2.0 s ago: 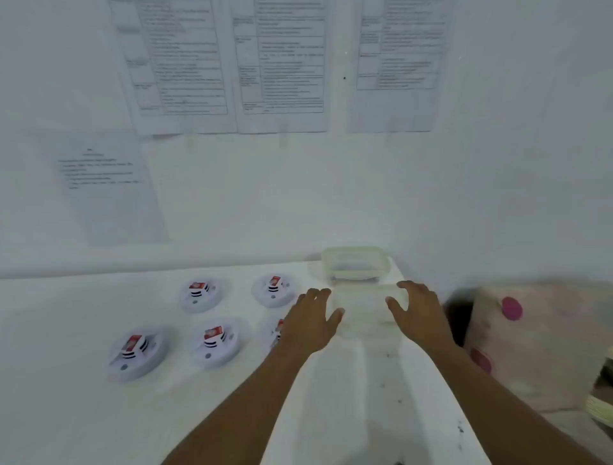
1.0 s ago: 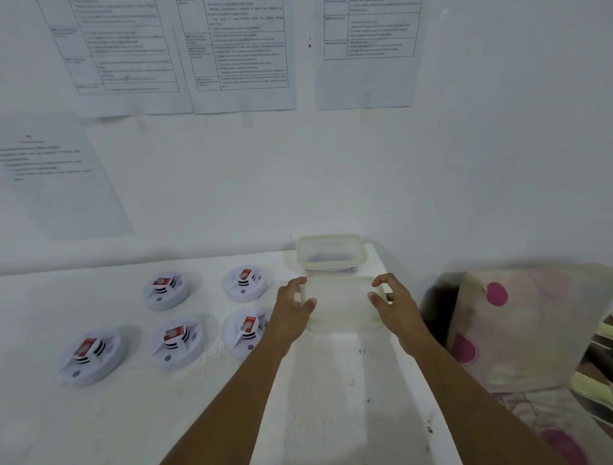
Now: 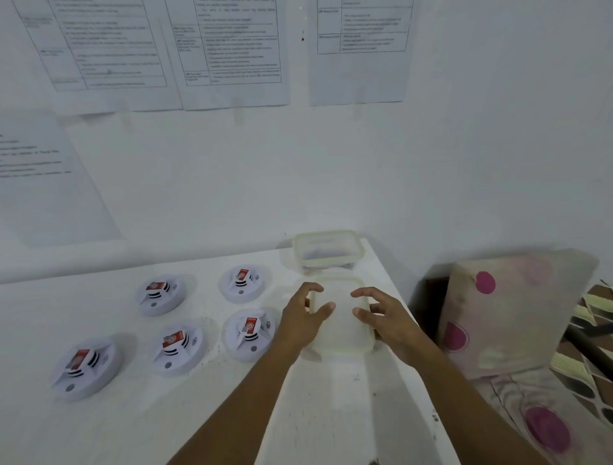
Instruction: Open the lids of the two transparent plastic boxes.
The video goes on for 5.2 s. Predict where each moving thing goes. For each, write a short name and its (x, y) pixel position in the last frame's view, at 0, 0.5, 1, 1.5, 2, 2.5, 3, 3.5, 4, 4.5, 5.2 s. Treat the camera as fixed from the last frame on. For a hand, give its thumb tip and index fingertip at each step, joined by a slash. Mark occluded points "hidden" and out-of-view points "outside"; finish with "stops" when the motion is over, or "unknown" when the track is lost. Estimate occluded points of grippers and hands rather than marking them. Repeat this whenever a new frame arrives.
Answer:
large clear plastic box: (341, 324) (343, 323) (350, 330) (349, 331) (341, 326) (341, 326) (341, 326) (367, 331) (347, 309) (345, 311) (342, 312)
large clear lid with green rim: (341, 314) (342, 312) (348, 319) (347, 319) (337, 272) (335, 276) (316, 285) (299, 282) (348, 320) stops
left hand: (333, 299)/(327, 290) (337, 300)/(326, 287) (318, 300)/(313, 275) (315, 310)/(299, 295) (293, 280)/(285, 244) (288, 277)/(288, 272) (281, 294)/(279, 278) (267, 296)/(269, 280) (308, 328)/(304, 300) (307, 303)/(302, 287) (296, 261)/(287, 250)
right hand: (352, 307)/(351, 296) (355, 305)/(356, 298) (373, 304)/(378, 293) (375, 309)/(382, 294) (391, 266)/(400, 239) (386, 274)/(387, 252) (385, 290)/(383, 273) (403, 310)/(401, 290) (385, 301)/(392, 287) (380, 295)/(380, 297) (360, 254)/(363, 247)

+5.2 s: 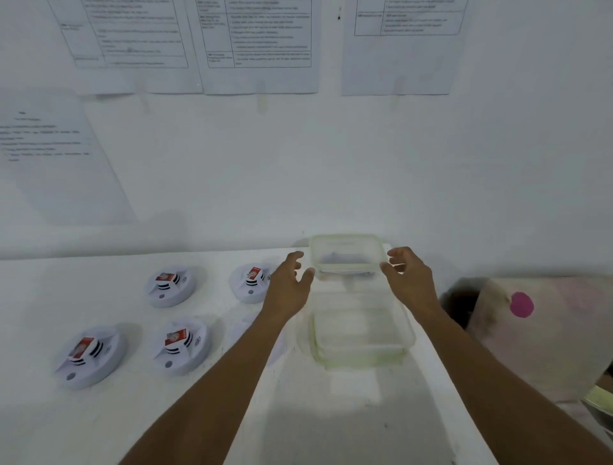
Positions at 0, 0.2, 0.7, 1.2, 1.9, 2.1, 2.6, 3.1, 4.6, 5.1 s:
small clear lid with green rim: (347, 251) (345, 251) (347, 251) (345, 250) (343, 256) (343, 256) (345, 257) (347, 260) (337, 227) (329, 251)
left hand: (311, 266)/(302, 253) (315, 252)/(308, 242) (318, 262)/(322, 244) (321, 253)/(318, 237) (340, 250)/(335, 237) (343, 249)/(335, 240) (325, 266)/(313, 238) (320, 258)/(306, 243) (293, 231)/(295, 208) (292, 254)/(291, 241)
right hand: (382, 264)/(387, 257) (370, 250)/(378, 240) (368, 254)/(373, 247) (363, 256)/(380, 231) (355, 256)/(357, 232) (354, 255)/(355, 232) (357, 256)/(375, 246) (365, 256)/(382, 236) (386, 206)/(384, 209) (374, 236)/(378, 215)

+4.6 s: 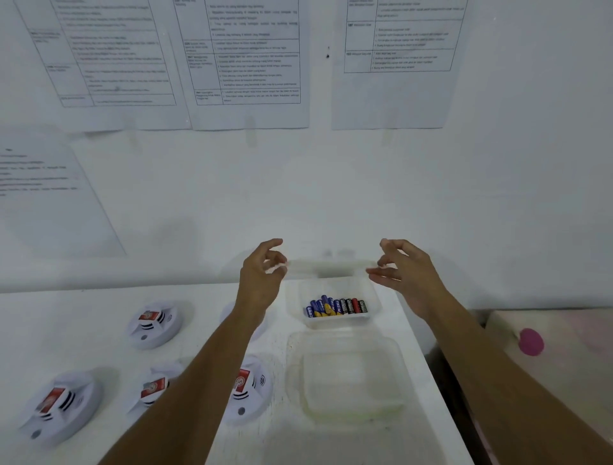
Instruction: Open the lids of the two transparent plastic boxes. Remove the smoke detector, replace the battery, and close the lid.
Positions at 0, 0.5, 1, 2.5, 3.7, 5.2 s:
small clear box of batteries: (334, 303) (334, 303) (356, 306) (344, 300) stops
small clear lid with green rim: (329, 266) (321, 290) (285, 277) (343, 310) (342, 305) (342, 305)
round white smoke detector: (242, 388) (242, 388) (242, 388) (242, 388) (242, 388) (197, 384)
left hand: (283, 268)/(285, 244) (282, 293)/(281, 279) (250, 277)/(244, 260) (312, 297)/(307, 284) (329, 347)/(317, 322) (180, 351)/(210, 334)
right hand: (380, 244)/(378, 247) (369, 274)/(373, 252) (395, 297)/(392, 277) (377, 293)/(380, 285) (390, 352)/(393, 330) (172, 417)/(190, 367)

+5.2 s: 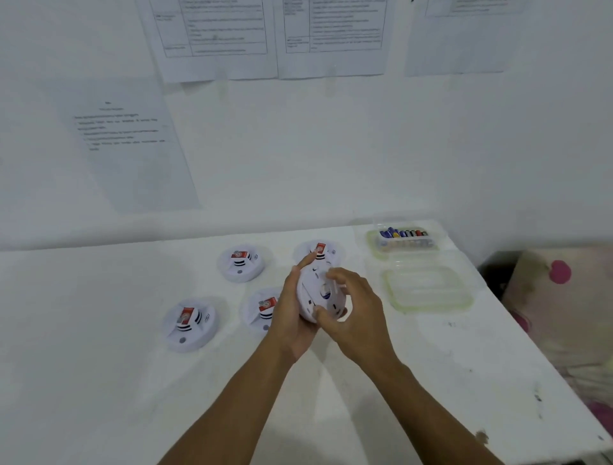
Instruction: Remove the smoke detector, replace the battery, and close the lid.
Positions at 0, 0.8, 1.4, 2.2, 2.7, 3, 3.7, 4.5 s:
round white smoke detector: (317, 292) (297, 286) (319, 286) (323, 277) (334, 268) (348, 266) (355, 268) (354, 260)
white detector back plate: (324, 290) (345, 312) (355, 310) stops
blue and yellow battery: hidden (303, 293) (325, 293) (334, 285) (382, 256) (412, 277) (402, 283) (402, 283)
blue and yellow battery: hidden (307, 300) (326, 302) (336, 294) (343, 282) (356, 280) (363, 283) (363, 275)
left hand: (302, 266)/(320, 255) (276, 265)/(294, 254) (301, 261)/(322, 252) (317, 254)/(326, 252) (316, 247)/(332, 239) (328, 244)/(345, 237) (339, 244)/(352, 239) (333, 241)/(347, 232)
right hand: (315, 309)/(323, 272) (351, 308)/(346, 290) (331, 295)/(333, 259) (321, 294)/(337, 259) (380, 253)/(378, 243) (407, 269)/(410, 266) (407, 263)/(399, 260) (375, 262)/(375, 266)

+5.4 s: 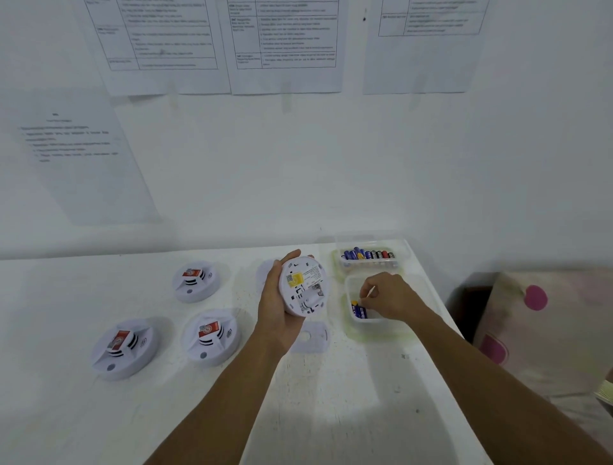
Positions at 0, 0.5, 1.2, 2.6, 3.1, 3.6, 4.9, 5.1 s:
round white smoke detector: (303, 286) (307, 266) (317, 264) (305, 264) (301, 261) (304, 259) stops
black battery: hidden hidden hidden hidden hidden hidden (370, 251) (369, 238)
left hand: (282, 264)/(302, 257) (288, 246)/(307, 239) (298, 246)/(316, 239) (285, 244)/(304, 236) (280, 242)/(299, 233) (281, 240)/(299, 230) (288, 241)/(306, 234) (287, 239)/(304, 232)
right hand: (358, 304)/(361, 301) (384, 234)/(379, 234) (374, 255)/(372, 253) (325, 276)/(328, 268) (316, 273)/(322, 258) (330, 268)/(322, 260) (377, 256)/(379, 247) (373, 245)/(372, 237)

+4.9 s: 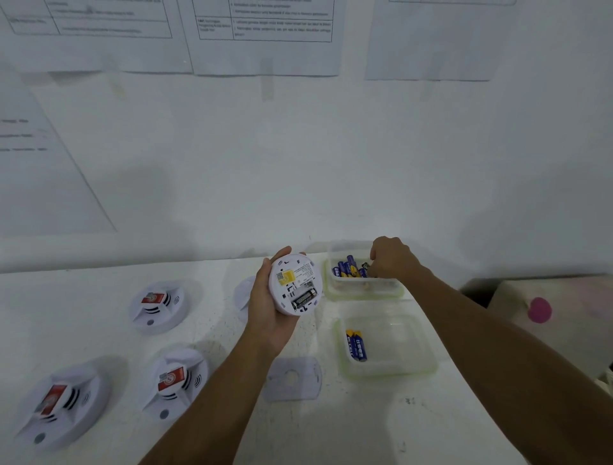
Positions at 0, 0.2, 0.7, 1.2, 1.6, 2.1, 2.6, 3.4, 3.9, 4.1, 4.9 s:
round white smoke detector: (295, 284) (293, 283) (299, 287) (288, 302) (268, 313) (214, 344) (234, 343) (248, 353) (250, 355) (244, 357) (264, 357)
white detector back plate: (292, 379) (292, 379) (292, 379) (292, 379) (292, 379) (281, 376) (296, 345) (259, 347) (260, 351) (258, 347) hidden
black battery: (304, 298) (302, 297) (309, 304) (302, 318) (280, 333) (226, 364) (246, 361) hidden hidden hidden hidden
black battery: (367, 266) (366, 252) (315, 288) (299, 313) (274, 326) (222, 355) (242, 350) hidden hidden hidden hidden
left hand: (271, 262)/(292, 253) (269, 261)/(290, 250) (272, 263)/(295, 252) (263, 276)/(287, 265) (240, 287)/(267, 273) (181, 319)/(210, 304) (205, 317)/(232, 302) (225, 323)/(259, 306) (226, 326)/(259, 309) (213, 320)/(256, 306) (255, 366)/(246, 328)
right hand: (374, 272)/(377, 260) (370, 261)/(370, 251) (315, 289)/(322, 280) (284, 326)/(299, 292) (274, 327)/(311, 284) (279, 402)/(264, 344) (281, 338)/(293, 306) (234, 360)/(251, 329) (238, 360)/(257, 332) (235, 367)/(259, 330) (268, 383)/(279, 329)

